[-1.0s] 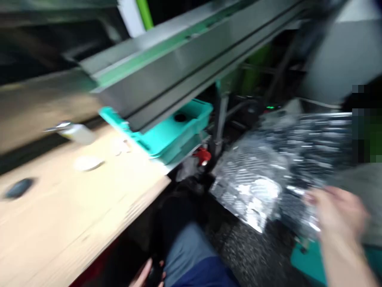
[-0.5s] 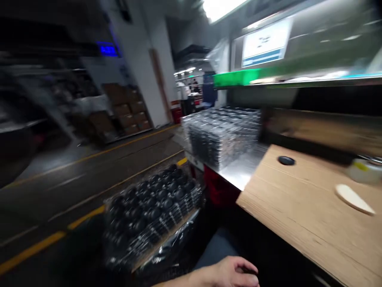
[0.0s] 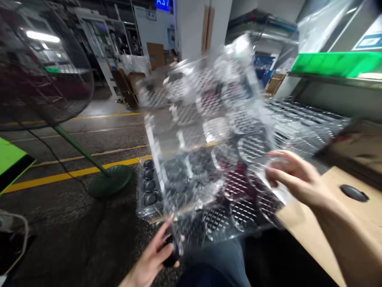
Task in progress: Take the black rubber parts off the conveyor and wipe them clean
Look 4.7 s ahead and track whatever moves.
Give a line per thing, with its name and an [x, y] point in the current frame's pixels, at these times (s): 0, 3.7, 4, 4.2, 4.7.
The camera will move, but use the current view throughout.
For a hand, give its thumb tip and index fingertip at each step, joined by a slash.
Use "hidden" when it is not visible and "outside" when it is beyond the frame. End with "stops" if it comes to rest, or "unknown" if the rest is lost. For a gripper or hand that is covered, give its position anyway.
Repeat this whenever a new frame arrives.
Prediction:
clear plastic tray: [212, 150] [191, 178] stops
black rubber cap: [171, 251] [201, 143] [207, 144] [209, 149] [214, 155]
left hand: [172, 243]/[173, 220] [204, 148]/[202, 142] [208, 149]/[205, 139] [210, 156]/[207, 148] [215, 163]/[214, 153]

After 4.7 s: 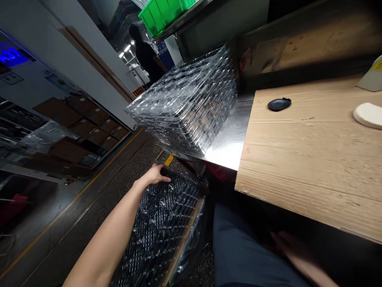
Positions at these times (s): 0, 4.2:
left hand: [170, 180]/[166, 168] outside

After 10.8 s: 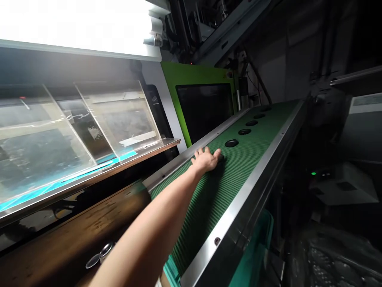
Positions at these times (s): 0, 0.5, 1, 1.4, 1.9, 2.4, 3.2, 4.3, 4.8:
black rubber cap: [217, 158] outside outside outside outside outside outside outside outside
left hand: [221, 153]/[213, 151] outside outside outside outside outside outside outside outside

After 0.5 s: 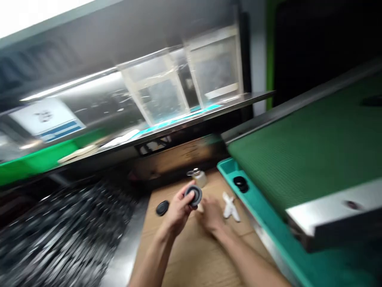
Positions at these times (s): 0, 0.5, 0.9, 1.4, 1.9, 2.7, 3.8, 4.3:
black rubber cap: [193, 195] [187, 211] [186, 217] [186, 219] [182, 221] [182, 220] [191, 216] [185, 215]
cream half-round sponge: [201, 207] [172, 226] [173, 224] [175, 211] [180, 214] [176, 225] [189, 210] [187, 209]
left hand: [202, 189]/[200, 180] [165, 209]/[175, 213] [173, 209]/[180, 208] [174, 209]/[183, 210] [170, 208]/[179, 207] [172, 209]/[180, 206] [176, 219]/[175, 207] [174, 217]/[172, 207]
right hand: [200, 208]/[199, 199] [173, 236]/[172, 220] [176, 226]/[172, 215] [176, 226]/[172, 216] [181, 222]/[180, 208] [178, 223]/[178, 213] [189, 215]/[192, 205] [186, 210]/[193, 202]

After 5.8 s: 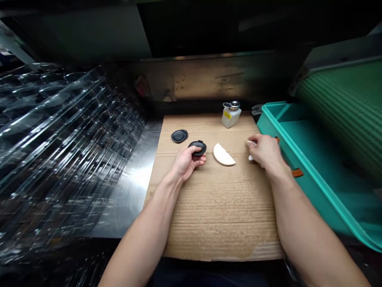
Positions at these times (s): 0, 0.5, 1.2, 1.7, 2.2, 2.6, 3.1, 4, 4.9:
black rubber cap: [197, 148] [200, 150] [198, 153] [203, 155] [207, 155] [209, 155] [193, 146] [176, 134] [178, 134]
black rubber cap: [282, 132] [282, 132] [282, 132] [282, 132] [282, 132] [282, 132] [282, 132] [282, 132] [289, 121]
cream half-round sponge: [223, 156] [223, 156] [223, 156] [223, 156] [223, 156] [223, 156] [223, 156] [215, 151] hidden
small white cloth: [251, 151] [233, 105] [205, 146] [218, 163] [219, 166] [223, 169] [249, 164] [248, 157] [248, 157]
left hand: [201, 148]/[203, 148] [204, 145]/[210, 148] [196, 141]/[206, 148] [201, 142]/[210, 151] [205, 144]/[211, 153] [207, 145]/[212, 155] [187, 140]/[198, 141] [177, 128]/[172, 129] unknown
right hand: [248, 144]/[247, 142] [237, 101]/[234, 102] [205, 143]/[203, 144] [211, 148]/[210, 151] [212, 148]/[212, 152] [213, 149]/[213, 152] [241, 145]/[240, 146] [211, 153]/[215, 146] unknown

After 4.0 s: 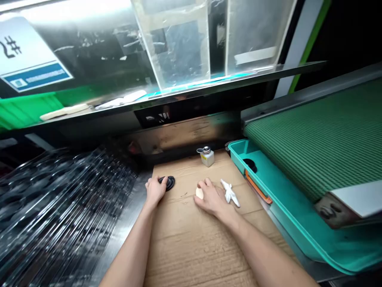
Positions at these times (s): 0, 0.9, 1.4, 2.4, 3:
black rubber cap: [250, 165] [251, 156] [251, 152] [187, 185] [186, 189]
cream half-round sponge: [199, 194] hidden hidden [182, 194] [187, 183]

